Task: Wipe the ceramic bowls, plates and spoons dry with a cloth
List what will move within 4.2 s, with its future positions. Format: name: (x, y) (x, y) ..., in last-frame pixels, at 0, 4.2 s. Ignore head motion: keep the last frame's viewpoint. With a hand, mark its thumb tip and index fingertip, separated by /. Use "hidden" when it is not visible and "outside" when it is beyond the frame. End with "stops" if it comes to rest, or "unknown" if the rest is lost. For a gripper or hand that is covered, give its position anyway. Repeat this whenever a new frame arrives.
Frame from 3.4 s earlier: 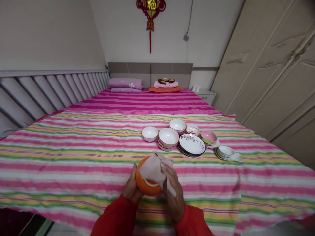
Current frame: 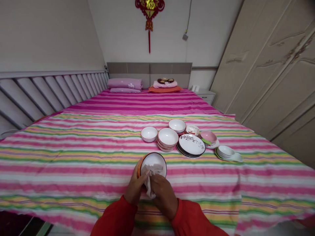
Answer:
orange bowl with white inside: (153, 167) (149, 132)
pale grey cloth: (151, 177) (165, 167)
left hand: (148, 169)/(143, 158) (146, 145)/(149, 156)
right hand: (148, 186)/(144, 184) (163, 163)/(167, 156)

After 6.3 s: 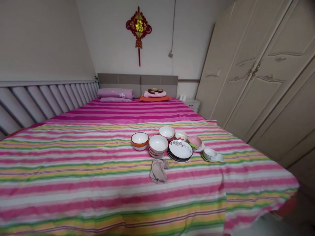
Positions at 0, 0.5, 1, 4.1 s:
stack of white and pink bowls: (158, 146) (158, 146) (158, 146) (147, 144)

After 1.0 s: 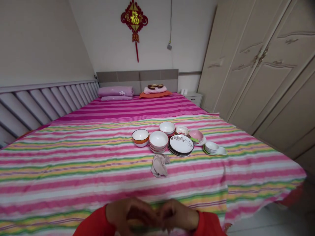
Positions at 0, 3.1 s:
stack of white and pink bowls: (158, 142) (147, 140)
left hand: outside/(158, 221) (146, 140)/(143, 138)
right hand: (160, 223)/(160, 224) (150, 145)/(150, 139)

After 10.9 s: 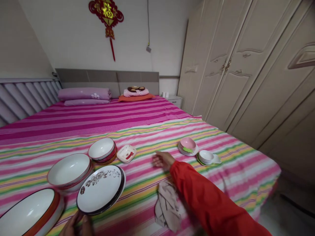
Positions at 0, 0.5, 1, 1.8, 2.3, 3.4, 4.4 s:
pink bowl on white dish: (188, 146) (188, 146) (187, 145) (188, 144) (176, 147) (136, 167) (137, 167)
right hand: (155, 151)/(153, 157) (188, 151)/(192, 151) (186, 153)/(192, 150) (185, 150)/(189, 149) (177, 152)/(179, 151) (143, 172)/(141, 170) (210, 155)/(212, 162)

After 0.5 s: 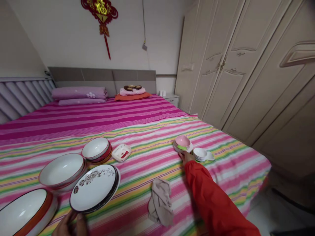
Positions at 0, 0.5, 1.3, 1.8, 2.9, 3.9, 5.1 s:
pink bowl on white dish: (183, 144) (182, 143) (182, 143) (171, 146) (131, 166) stops
right hand: (182, 149)/(186, 148) (180, 151)/(186, 148) (179, 148)/(183, 148) (171, 150)/(174, 149) (137, 171)/(136, 169) (203, 152)/(205, 160) (196, 152)/(203, 156)

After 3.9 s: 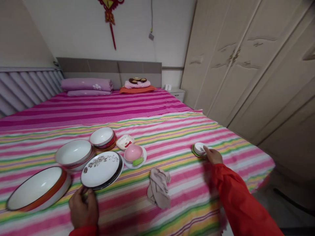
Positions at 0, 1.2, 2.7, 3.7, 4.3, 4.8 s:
stack of small white saucers: (200, 148) (199, 149) (94, 173) (95, 171) stops
green and white leaf-shaped dish: (196, 155) (196, 155) (196, 155) (201, 152) (194, 159) (167, 174)
left hand: (91, 190)/(86, 184) (89, 191)/(84, 185) (93, 191)/(82, 180) (88, 193)/(79, 184) (93, 205)/(87, 196) (157, 191)/(154, 175)
right hand: (203, 146)/(205, 154) (197, 146)/(204, 150) (89, 175)/(96, 170) (206, 149)/(209, 147) (195, 162)/(195, 159) (169, 175)/(170, 171)

